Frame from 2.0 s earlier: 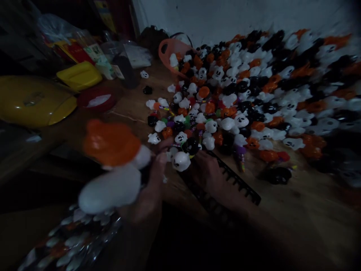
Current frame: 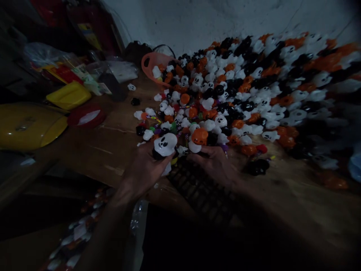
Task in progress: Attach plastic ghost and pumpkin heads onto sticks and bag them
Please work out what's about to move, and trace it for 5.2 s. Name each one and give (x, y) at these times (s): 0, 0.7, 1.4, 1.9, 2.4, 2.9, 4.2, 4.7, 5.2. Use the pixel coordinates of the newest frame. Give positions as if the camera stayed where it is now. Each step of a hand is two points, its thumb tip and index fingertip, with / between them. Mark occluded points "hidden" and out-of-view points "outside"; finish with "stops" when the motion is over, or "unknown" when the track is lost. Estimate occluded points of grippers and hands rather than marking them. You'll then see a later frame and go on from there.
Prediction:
orange pumpkin toy with white collar: (199, 138) (192, 139) (182, 148) (184, 149) (180, 149) (181, 144) hidden (170, 145) (170, 145)
white ghost toy with black collar: (165, 145) (162, 148) (161, 149) (96, 140) (147, 157) (196, 131) hidden (180, 134) (180, 134)
left hand: (176, 150)/(174, 142) (175, 154)/(172, 151) (177, 155)/(172, 150) (132, 145)/(132, 138) (174, 171)/(160, 136) (187, 149)/(186, 139) (190, 140)/(189, 133) (133, 111)/(131, 105) (197, 208)/(199, 197)
right hand: (191, 155)/(187, 153) (187, 153)/(183, 150) (185, 160)/(183, 159) (189, 160)/(181, 156) (176, 170)/(166, 171) (193, 147)/(192, 148) (227, 158)/(226, 153) (279, 163)/(265, 156) (309, 162)/(291, 154)

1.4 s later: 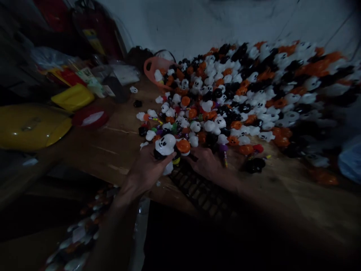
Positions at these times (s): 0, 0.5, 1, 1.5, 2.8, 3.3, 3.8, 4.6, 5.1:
orange pumpkin toy with white collar: (183, 147) (185, 146) (182, 145) (182, 142) hidden (172, 143) stops
white ghost toy with black collar: (165, 145) (108, 136) (155, 150) (196, 130) hidden (181, 133) stops
black ghost toy on a stick: (254, 165) (254, 165) (254, 165) (254, 165) (254, 165) (254, 165) (254, 165) (270, 146) (275, 156)
white ghost toy with purple collar: (222, 141) (222, 141) (222, 141) (222, 141) (222, 141) (222, 141) (222, 141) (217, 139) (211, 146)
left hand: (179, 151)/(174, 147) (140, 140)/(138, 135) (179, 161)/(165, 133) (188, 147)/(187, 138) (190, 138)/(190, 133) (140, 110)/(137, 105) (198, 201)/(200, 192) (233, 159)/(239, 156) (231, 161)/(238, 158)
right hand: (186, 158)/(184, 157) (190, 157)/(183, 153) (179, 164)/(170, 165) (193, 146)/(193, 147) (225, 156)/(224, 151) (273, 159)/(261, 154) (302, 159)/(285, 152) (288, 166)/(276, 166) (271, 181)/(259, 180)

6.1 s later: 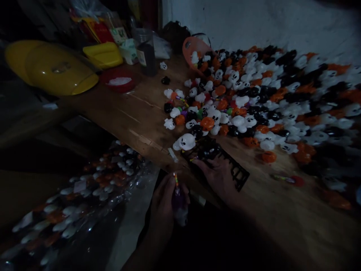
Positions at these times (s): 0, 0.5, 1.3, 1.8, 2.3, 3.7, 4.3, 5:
black ghost toy on a stick: (206, 146) (203, 151) (200, 154) (198, 150) hidden (202, 154) hidden hidden
white ghost toy with purple collar: (180, 212) (186, 205) (215, 174) (225, 138) (218, 137) (215, 146) (210, 141) (216, 140)
left hand: (176, 178)/(181, 175) (174, 176)/(182, 170) (176, 183)/(200, 192) (204, 151)/(209, 140) (201, 152)/(207, 145) (194, 162)/(193, 169) (218, 163)/(220, 140) (211, 140)/(207, 133)
right hand: (196, 161)/(195, 161) (190, 162)/(197, 167) (223, 186)/(215, 180) (227, 156)/(220, 156) (210, 150)/(204, 147) (205, 156)/(204, 159) (203, 156)/(199, 153) (230, 143)/(218, 130)

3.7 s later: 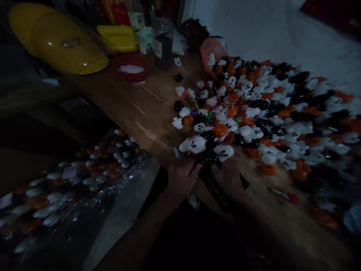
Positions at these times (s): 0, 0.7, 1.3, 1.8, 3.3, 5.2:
white ghost toy with purple collar: (224, 152) (223, 147) (228, 145) stops
striped stick with red collar: (292, 198) (292, 198) (292, 198) (292, 198) (292, 198) (302, 174)
black plastic grid rack: (223, 183) (223, 183) (223, 183) (223, 183) (238, 176) (223, 173)
left hand: (200, 165)/(197, 172) (232, 172)/(237, 148) (221, 146)/(218, 138) (218, 147)/(217, 139) (249, 181)/(246, 174) unknown
right hand: (211, 160)/(209, 164) (209, 160)/(206, 157) (236, 151)/(226, 137) (228, 127)/(222, 127) (256, 210)/(249, 198) (315, 183)/(301, 180)

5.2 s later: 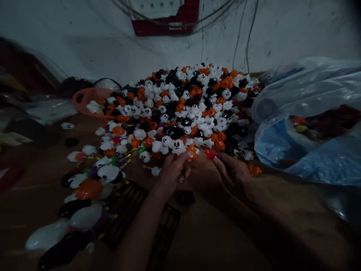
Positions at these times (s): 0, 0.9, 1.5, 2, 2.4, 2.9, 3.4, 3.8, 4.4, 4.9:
white ghost toy on a stick: hidden (156, 184) (166, 190) (163, 184) (153, 193) (122, 220) (114, 247) (112, 259) (130, 226) outside
striped stick with red collar: (210, 154) (188, 187) (186, 185) (185, 184) (189, 193) (163, 206) (168, 192) (169, 190) (162, 205) (135, 193)
orange pumpkin head: hidden (176, 187) (181, 191) (178, 183) (174, 193) (153, 197) (156, 184) (152, 198) (141, 209) (127, 184)
right hand: (214, 161)/(210, 162) (193, 200)/(191, 191) unknown

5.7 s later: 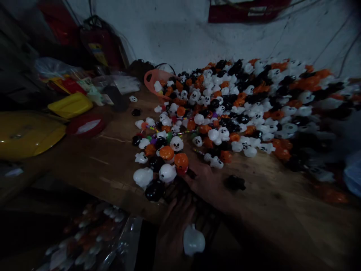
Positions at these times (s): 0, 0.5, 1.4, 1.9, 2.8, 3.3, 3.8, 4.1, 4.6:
white ghost toy on a stick: (193, 240) (194, 246) (176, 239) (204, 219) (219, 147) (227, 154) (232, 153) (236, 152) (207, 154)
striped stick with red collar: (182, 170) (180, 168) (174, 171) (174, 171) hidden hidden hidden hidden hidden
orange pumpkin head: (182, 161) (178, 160) (173, 161) stops
black ghost toy with green collar: hidden hidden hidden hidden hidden hidden (165, 133) (184, 117) (242, 135)
left hand: (184, 222)/(196, 207) (185, 222)/(197, 210) (172, 225)/(185, 210) (204, 203)/(212, 190) (209, 147)/(215, 136) (217, 150)/(216, 143) unknown
right hand: (182, 173)/(181, 172) (181, 174)/(180, 176) (203, 148)/(198, 145) (239, 181)/(235, 183) (230, 144)/(222, 139) (193, 127)/(189, 130) (179, 131)/(178, 133) (199, 122)/(198, 124) (256, 154)/(254, 155)

